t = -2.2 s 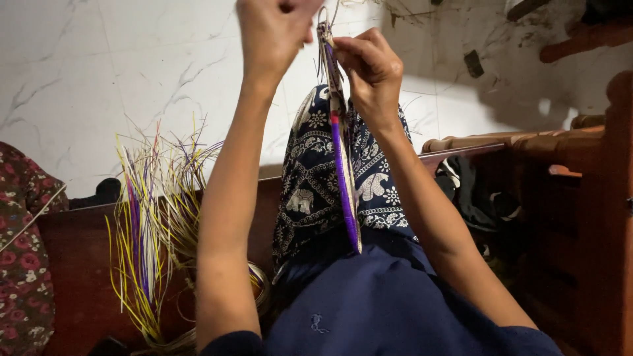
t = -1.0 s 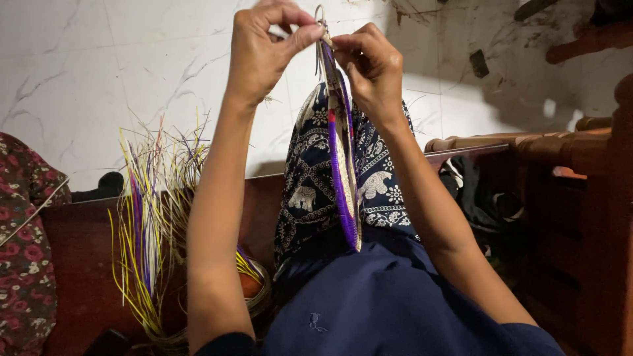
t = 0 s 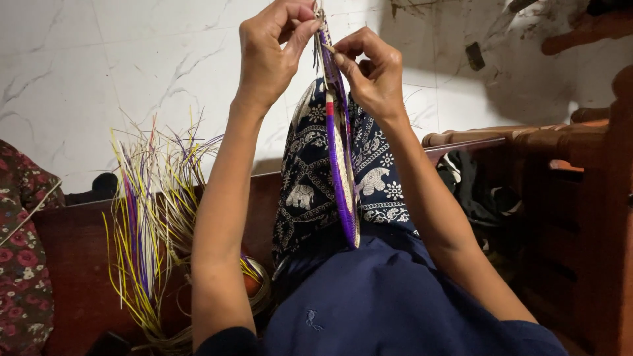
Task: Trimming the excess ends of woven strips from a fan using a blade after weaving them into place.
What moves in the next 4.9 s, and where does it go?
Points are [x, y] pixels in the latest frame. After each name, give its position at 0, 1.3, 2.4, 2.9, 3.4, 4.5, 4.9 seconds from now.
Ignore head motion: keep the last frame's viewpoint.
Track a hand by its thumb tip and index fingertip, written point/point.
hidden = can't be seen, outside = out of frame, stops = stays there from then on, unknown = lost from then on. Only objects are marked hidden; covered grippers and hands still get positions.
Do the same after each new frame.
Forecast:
round purple and cream woven fan: [339, 150] [345, 151] [355, 141] [406, 161] [448, 176] [410, 176] [408, 173]
black-handled knife: hidden hidden hidden hidden outside [495, 90] [478, 88]
left hand: [319, 21]/[314, 23] [334, 34]/[328, 25] [355, 21]/[356, 13] [442, 64]/[456, 31] [523, 101]/[532, 90] [434, 87]/[435, 81] [423, 83]/[420, 82]
right hand: [335, 53]/[337, 55] [346, 42]/[343, 41] [444, 119]/[440, 118] unknown

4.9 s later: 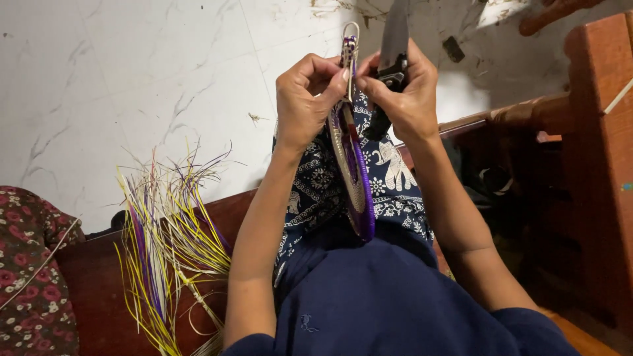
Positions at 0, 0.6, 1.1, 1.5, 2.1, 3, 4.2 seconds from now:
round purple and cream woven fan: [350, 158] [354, 162] [358, 159] [375, 140] [375, 133] [381, 132] [385, 132]
black-handled knife: [391, 71] [391, 90] [392, 68] [413, 40] [423, 33] [435, 39] [451, 36]
left hand: [347, 76]/[345, 76] [364, 83]/[364, 78] [371, 79]/[371, 68] [398, 54]/[401, 51] [400, 51]/[398, 39] [415, 52]/[411, 43] [418, 37]/[416, 44]
right hand: [354, 77]/[370, 65] [363, 92]/[373, 89] [385, 71]/[386, 72] [410, 46]/[420, 56] [418, 34]/[419, 48] [432, 37]/[431, 52] [451, 44]/[461, 46]

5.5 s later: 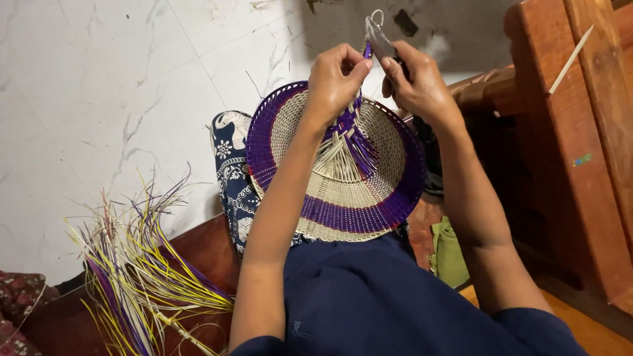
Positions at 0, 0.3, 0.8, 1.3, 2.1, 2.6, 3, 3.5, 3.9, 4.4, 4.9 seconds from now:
round purple and cream woven fan: [336, 158] [335, 160] [326, 159] [329, 160] [326, 162] [288, 162] [285, 179] [284, 178] stops
black-handled knife: [390, 55] [388, 57] [406, 57] [377, 88] [404, 82] [405, 80] [372, 117] [376, 104] [369, 100] [378, 111] [327, 156]
left hand: [371, 64]/[366, 71] [367, 61]/[364, 71] [347, 74]/[345, 66] [340, 80]/[343, 84] [335, 82]/[341, 70] [314, 90]/[310, 109] [336, 110]/[336, 110] [337, 107]/[331, 107] [355, 115]/[341, 94] [248, 139]/[246, 130] [296, 128]/[290, 131]
right hand: [383, 59]/[381, 68] [384, 64]/[395, 65] [398, 60]/[401, 70] [384, 92]/[379, 85] [375, 79]/[390, 84] [401, 76]/[395, 71] [367, 115]/[366, 111] [365, 105]/[359, 103] [358, 104]/[358, 101] [372, 108]/[369, 102] [318, 150]/[312, 121]

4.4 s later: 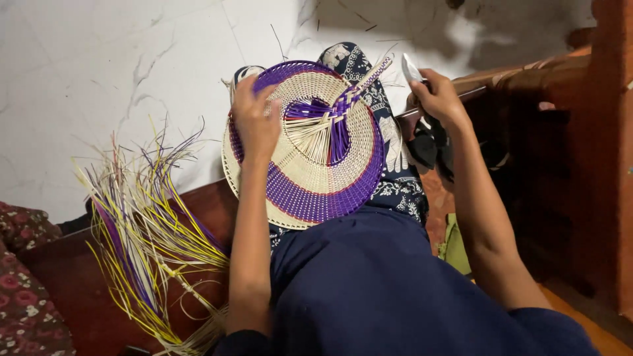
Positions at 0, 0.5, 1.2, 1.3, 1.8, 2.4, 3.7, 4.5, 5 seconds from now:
round purple and cream woven fan: [304, 143] [304, 143] [302, 139] [300, 139] [302, 105] [302, 82] [337, 155] [342, 154] [346, 156]
black-handled knife: [419, 87] [360, 128] [342, 132] [357, 124] [444, 124] [460, 105] [436, 63] [430, 67] [439, 67]
left hand: [276, 98]/[276, 88] [329, 94]/[322, 95] [320, 94]/[318, 97] [313, 81]/[289, 56] [333, 1]/[331, 4] outside [387, 58]/[375, 41] [406, 43]/[407, 54] [416, 56]/[414, 56]
right hand: [414, 82]/[410, 75] [352, 120]/[349, 88] [333, 114]/[328, 86] [353, 111]/[357, 80] [446, 110]/[465, 82] [464, 89]/[489, 55] [434, 56]/[427, 38] [432, 62]/[424, 47] [405, 56]/[408, 63]

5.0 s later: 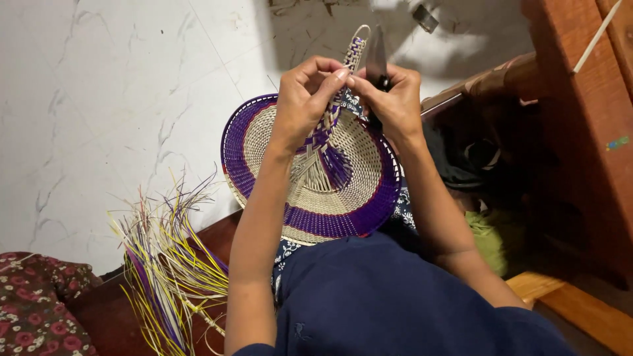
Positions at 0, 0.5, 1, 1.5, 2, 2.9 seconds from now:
black-handled knife: [378, 79] [380, 82] [385, 82] [388, 80] [391, 75] [397, 79]
left hand: [347, 73]/[349, 74] [351, 74]/[355, 80] [353, 76]/[356, 78] [356, 75]/[359, 79] [357, 76]/[359, 80] [366, 71]/[369, 71]
right hand: [346, 76]/[353, 81] [350, 80]/[357, 86] [361, 80]/[363, 85] [367, 78]/[365, 84] [370, 72]/[368, 78] [369, 74]/[375, 84]

